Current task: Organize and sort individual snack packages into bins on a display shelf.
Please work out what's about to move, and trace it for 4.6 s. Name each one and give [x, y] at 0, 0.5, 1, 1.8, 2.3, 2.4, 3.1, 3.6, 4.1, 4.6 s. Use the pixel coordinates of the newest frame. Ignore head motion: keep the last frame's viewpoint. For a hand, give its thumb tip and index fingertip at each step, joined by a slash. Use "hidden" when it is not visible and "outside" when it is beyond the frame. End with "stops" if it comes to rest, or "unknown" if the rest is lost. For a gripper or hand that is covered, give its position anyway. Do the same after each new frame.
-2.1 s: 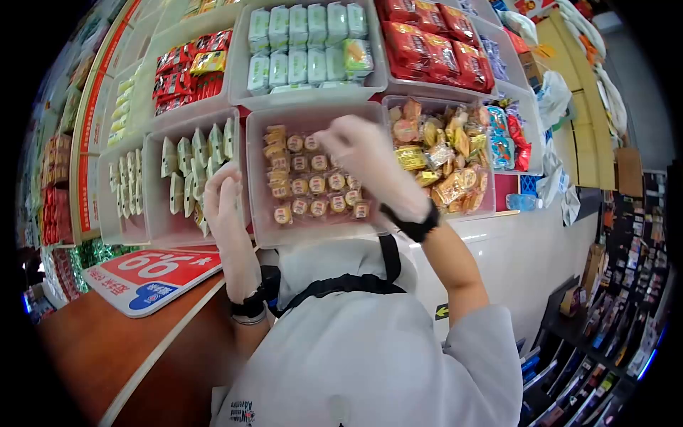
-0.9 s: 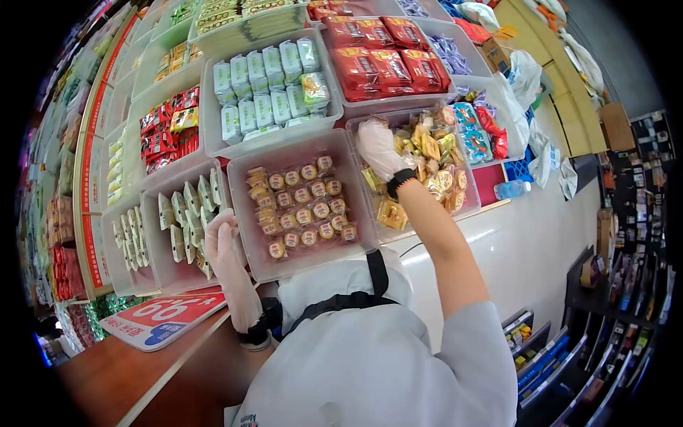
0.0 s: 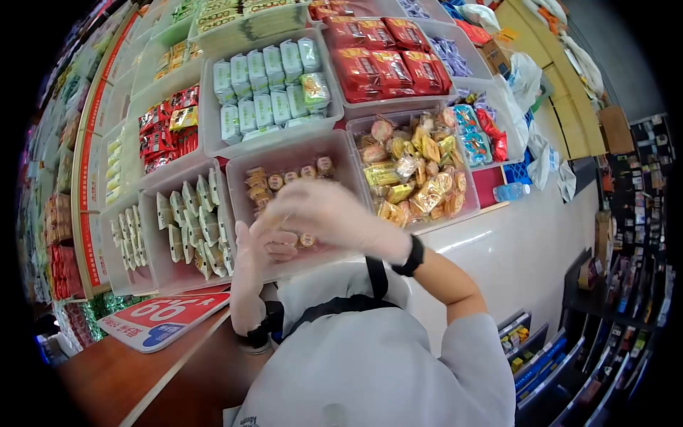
small round wrapped pastry: [267, 223] [248, 230] [249, 230] [251, 231] [248, 229] [246, 230] [248, 230] stops
clear-wrapped orange pastry packet: hidden hidden [461, 196] [459, 189] [448, 127] [433, 118] hidden hidden hidden hidden
orange square cake packet: [392, 216] [392, 216] [392, 216] [392, 216] [392, 216] [392, 216] [392, 216] [393, 215] [449, 173] [461, 184]
left hand: [258, 222]/[281, 219] [255, 223]/[254, 208] [261, 224]/[257, 207] [260, 224]/[258, 209] [257, 224]/[255, 208] [256, 223]/[253, 208] [257, 224]/[256, 208] stops
right hand: [287, 226]/[272, 214] [427, 177]/[426, 163] [452, 203]/[459, 192] [456, 194]/[474, 180] [449, 133]/[457, 110] [438, 125]/[442, 101] [456, 195]/[471, 187] [391, 224]/[399, 199] [455, 176]/[457, 170] [417, 196]/[413, 190]

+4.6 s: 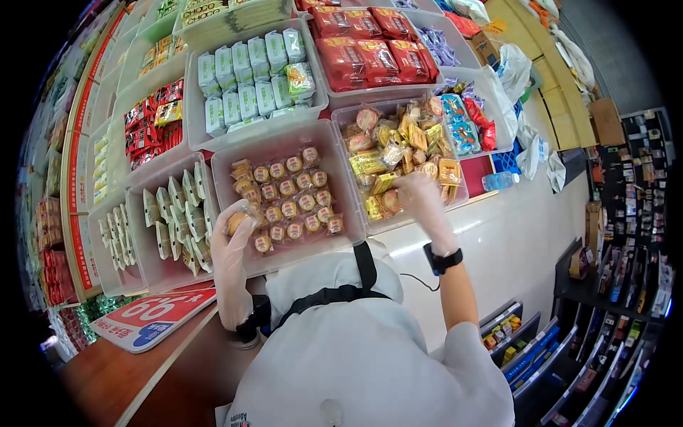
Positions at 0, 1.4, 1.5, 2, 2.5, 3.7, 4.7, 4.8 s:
small round wrapped pastry: [238, 222] [238, 223] [237, 223] [245, 222] [201, 227] [205, 235] [242, 214] [241, 208]
small round wrapped pastry: hidden hidden [406, 110] [404, 106] [249, 193] [208, 234] [245, 217] [243, 211]
left hand: [247, 217]/[244, 201] [248, 218]/[245, 202] [247, 216]/[243, 201] [254, 218]/[249, 201] [208, 216]/[202, 205] [180, 222]/[198, 205] [166, 233]/[180, 216] [171, 233]/[185, 216]
right hand: [404, 185]/[400, 178] [409, 108]/[408, 103] [407, 106]/[408, 103] [412, 112]/[415, 106] [256, 198]/[250, 179] [214, 224]/[201, 205] [245, 230]/[246, 218] [248, 220]/[250, 208]

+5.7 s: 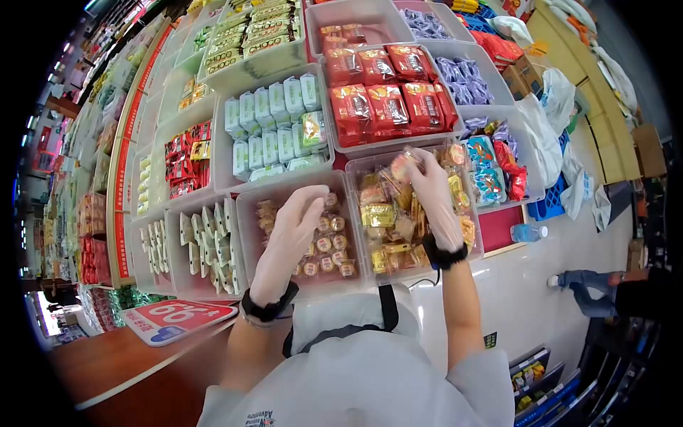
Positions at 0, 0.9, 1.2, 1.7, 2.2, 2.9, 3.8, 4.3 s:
stack of yellow square cake packets: hidden hidden hidden hidden hidden hidden [368, 216] [368, 263]
left hand: [319, 199]/[326, 193] [416, 228]/[429, 170] [421, 242]/[441, 215] [396, 214]/[404, 181] [409, 235]/[423, 207] [405, 247]/[419, 238] [359, 214]/[358, 199] [349, 268]/[367, 264]
right hand: [406, 160]/[410, 156] [474, 211]/[480, 199] [449, 223]/[463, 213] [415, 202]/[427, 181] [471, 238]/[470, 231] [440, 235]/[450, 221] [452, 234]/[452, 228] [408, 249]/[401, 233]

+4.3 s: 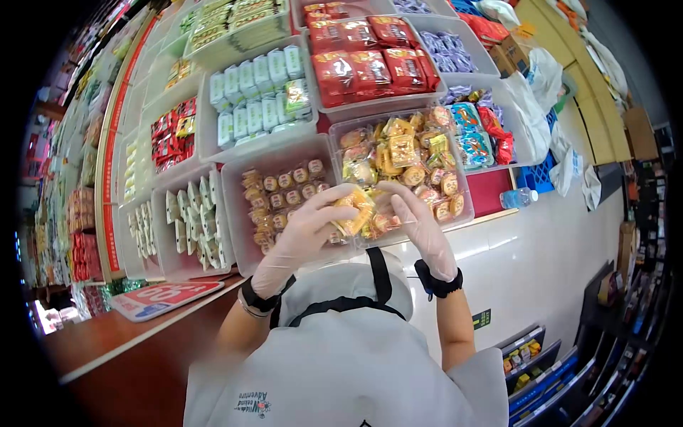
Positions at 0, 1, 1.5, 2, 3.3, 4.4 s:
stack of yellow square cake packets: [353, 210] [289, 227] [267, 221] [254, 237] [225, 225] [224, 218]
left hand: [334, 218]/[353, 210] [265, 220]/[276, 218] [247, 206]/[254, 202] [223, 211]/[244, 221] [216, 212]/[227, 205] [213, 208]/[217, 196]
right hand: [395, 195]/[387, 182] [303, 213]/[297, 190] [275, 205]/[271, 195] [258, 227]/[251, 206] [409, 132]/[407, 121] [295, 184]/[294, 166]

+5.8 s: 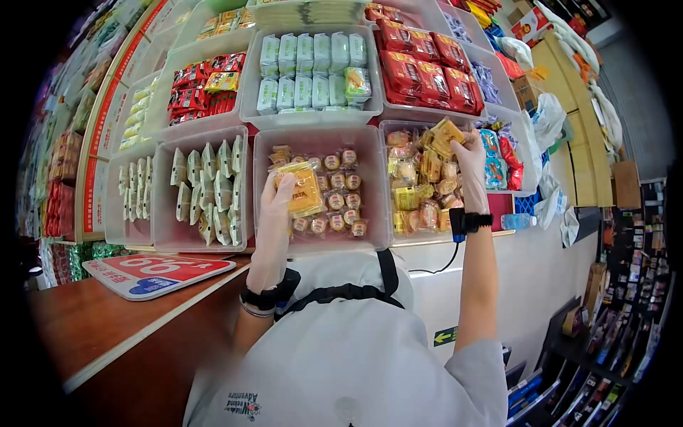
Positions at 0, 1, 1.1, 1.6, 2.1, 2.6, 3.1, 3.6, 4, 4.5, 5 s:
yellow square cake packet: hidden [443, 144] [443, 144] [445, 139] [381, 141] [291, 182] hidden hidden hidden hidden hidden
right hand: [450, 140]/[458, 130] [351, 167]/[347, 149] [395, 142]/[392, 126] [436, 139]/[454, 144] [390, 142]/[387, 134] [304, 184]/[307, 155] [412, 158]/[411, 149] [431, 162]/[439, 155] [429, 173]/[437, 149] [429, 180]/[436, 151] [434, 174]/[438, 161]

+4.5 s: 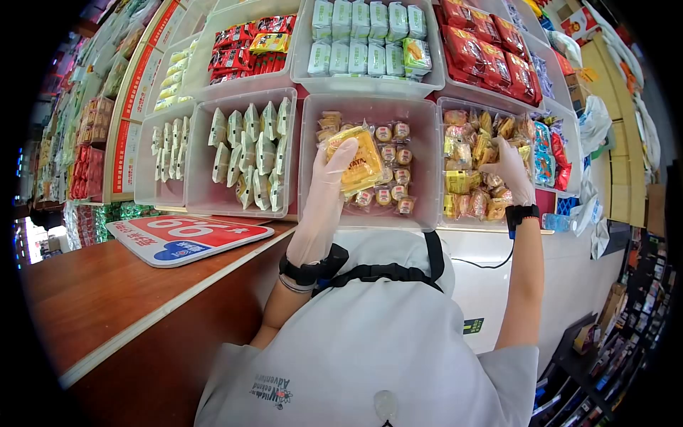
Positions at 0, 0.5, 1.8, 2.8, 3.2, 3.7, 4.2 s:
stack of yellow square cake packets: [355, 160] [355, 160] [367, 164] [367, 163] [363, 162] [361, 162] [374, 164]
yellow square cake packet: hidden hidden hidden [494, 122] [472, 120] [393, 156] [377, 148]
left hand: [350, 139]/[351, 131] [348, 137]/[352, 133] [368, 150]/[367, 140] [369, 145]/[364, 136] [357, 142]/[360, 136] [366, 143]/[354, 129] [380, 157]/[360, 130]
right hand: [483, 166]/[493, 137] [488, 160]/[494, 147] [486, 109]/[489, 107] [495, 128]/[506, 120] [476, 120]/[489, 91] [400, 150]/[398, 113] [386, 149]/[394, 120]

